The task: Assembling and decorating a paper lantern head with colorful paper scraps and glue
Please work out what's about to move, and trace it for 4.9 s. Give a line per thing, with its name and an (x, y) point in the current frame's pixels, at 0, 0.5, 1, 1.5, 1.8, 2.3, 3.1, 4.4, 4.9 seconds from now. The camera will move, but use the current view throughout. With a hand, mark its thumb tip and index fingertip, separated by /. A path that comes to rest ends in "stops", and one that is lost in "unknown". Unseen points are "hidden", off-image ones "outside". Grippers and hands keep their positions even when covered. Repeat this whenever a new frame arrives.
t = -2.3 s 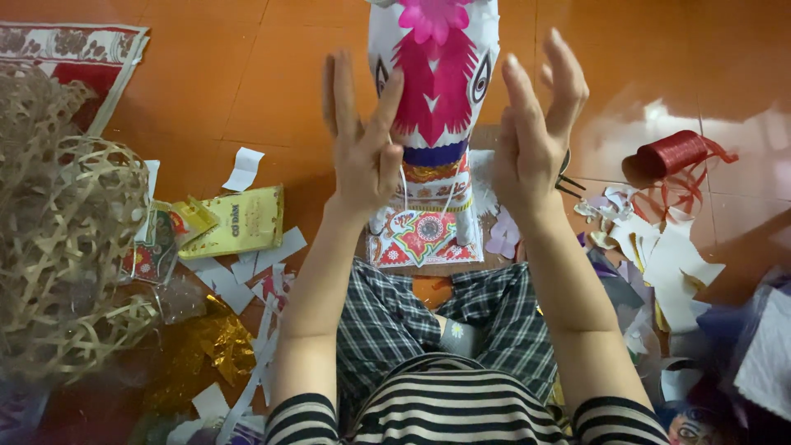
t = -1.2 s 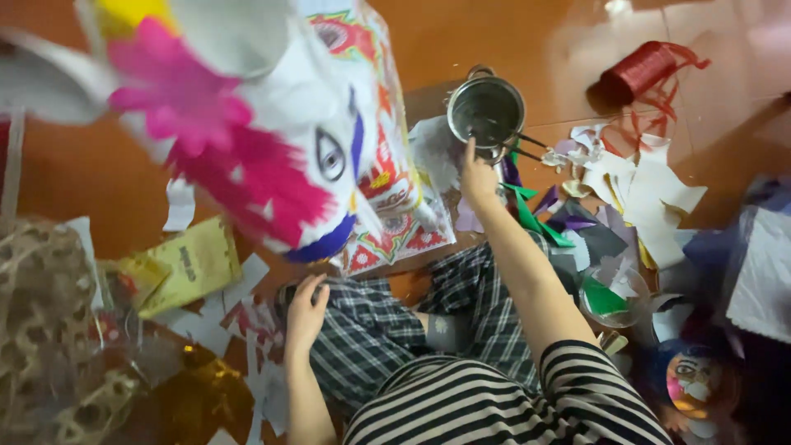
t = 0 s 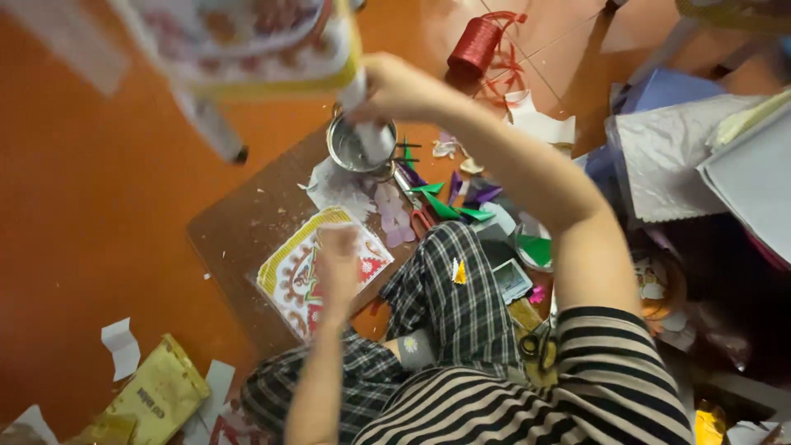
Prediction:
decorated paper horse: (245, 43) outside outside outside outside outside outside hidden hidden
left hand: (354, 239)/(343, 231) (500, 259)/(495, 251) (493, 247)/(491, 248) (483, 248)/(485, 250) (484, 245)/(484, 250) (486, 254)/(483, 249) (447, 296)/(454, 282) (429, 286)/(431, 275) (353, 314)/(356, 307)
right hand: (354, 126)/(346, 104) outside outside outside (555, 5)/outside (492, 225)/(496, 233) (451, 293)/(446, 287) (535, 241)/(544, 230) (542, 243)/(548, 225)

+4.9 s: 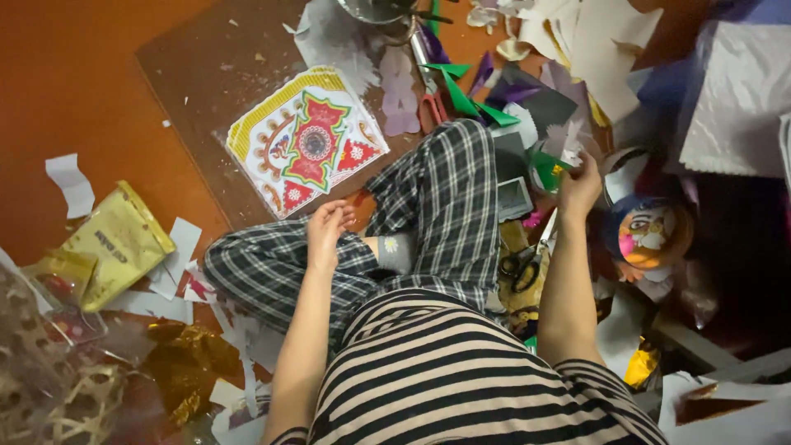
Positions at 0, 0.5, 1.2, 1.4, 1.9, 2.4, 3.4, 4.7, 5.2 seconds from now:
stack of patterned paper sheets: (307, 142) (307, 142) (307, 142) (307, 142) (307, 142) (307, 142) (307, 142) (559, 103) outside
green folded paper cone: (459, 98) (459, 98) (459, 98) (459, 98) (459, 98) (433, 90) (254, 197) (221, 246) (248, 246)
pale serrated paper scrap: (569, 143) (436, 169) (499, 87) hidden hidden hidden hidden hidden hidden
left hand: (339, 207)/(344, 200) (386, 194)/(384, 179) (373, 178)/(371, 170) (374, 180)/(376, 173) (366, 191)/(371, 185) (365, 194)/(363, 181) (261, 205)/(263, 203) (248, 235)/(265, 194) unknown
right hand: (564, 169)/(579, 150) (441, 184)/(441, 157) (499, 82)/(498, 76) (506, 73)/(506, 71) (494, 73)/(503, 65) (422, 102)/(430, 89) (353, 90)/(358, 85) (612, 185)/(621, 166) outside/(782, 168)

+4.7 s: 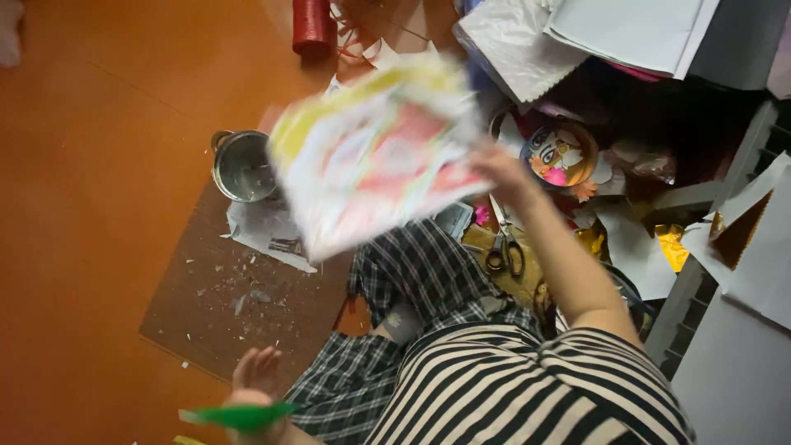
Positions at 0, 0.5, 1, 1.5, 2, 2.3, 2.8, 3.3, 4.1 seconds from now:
stack of patterned paper sheets: (377, 155) (633, 49) hidden hidden hidden hidden hidden hidden hidden
metal glue pot with sticks: (245, 166) (245, 166) (242, 162) (282, 210) (276, 254) stops
green folded paper cone: (241, 417) (263, 403) (283, 392) (300, 382) (306, 363) (302, 364) (300, 351) (331, 331) (361, 296)
right hand: (462, 165)/(458, 150) (596, 64)/(568, 64) (286, 212)/(282, 193) (320, 226)/(319, 222) (325, 291)/(331, 283) (291, 302)/(278, 292) (296, 298)/(275, 289) (321, 332)/(326, 331) (355, 289)/(352, 285)

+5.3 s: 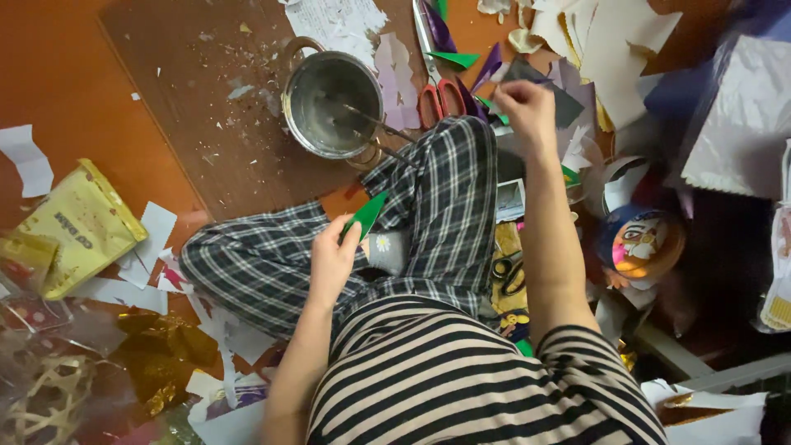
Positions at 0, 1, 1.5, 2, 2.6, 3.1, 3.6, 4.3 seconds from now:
green folded paper cone: (366, 215) (354, 191) (380, 192) (384, 196) (361, 204) (294, 183) (277, 179) (267, 197)
green folded paper cone: (456, 58) (456, 58) (456, 58) (456, 58) (456, 58) (456, 58) (448, 47) (299, 208)
small gold foil piece: hidden (394, 194) (368, 211) hidden hidden (292, 181) (275, 172) (265, 185)
left hand: (358, 225)/(363, 221) (353, 215)/(366, 209) (354, 220)/(356, 210) (362, 214)/(365, 211) (344, 212)/(348, 208) (289, 193)/(280, 183) (272, 199)/(261, 185) (310, 217)/(304, 208)
right hand: (496, 96)/(493, 96) (397, 193)/(399, 185) (362, 210)/(366, 187) (364, 208)/(370, 201) (370, 183)/(367, 178) (453, 74)/(450, 75) (460, 68)/(452, 64) (319, 235)/(300, 218)

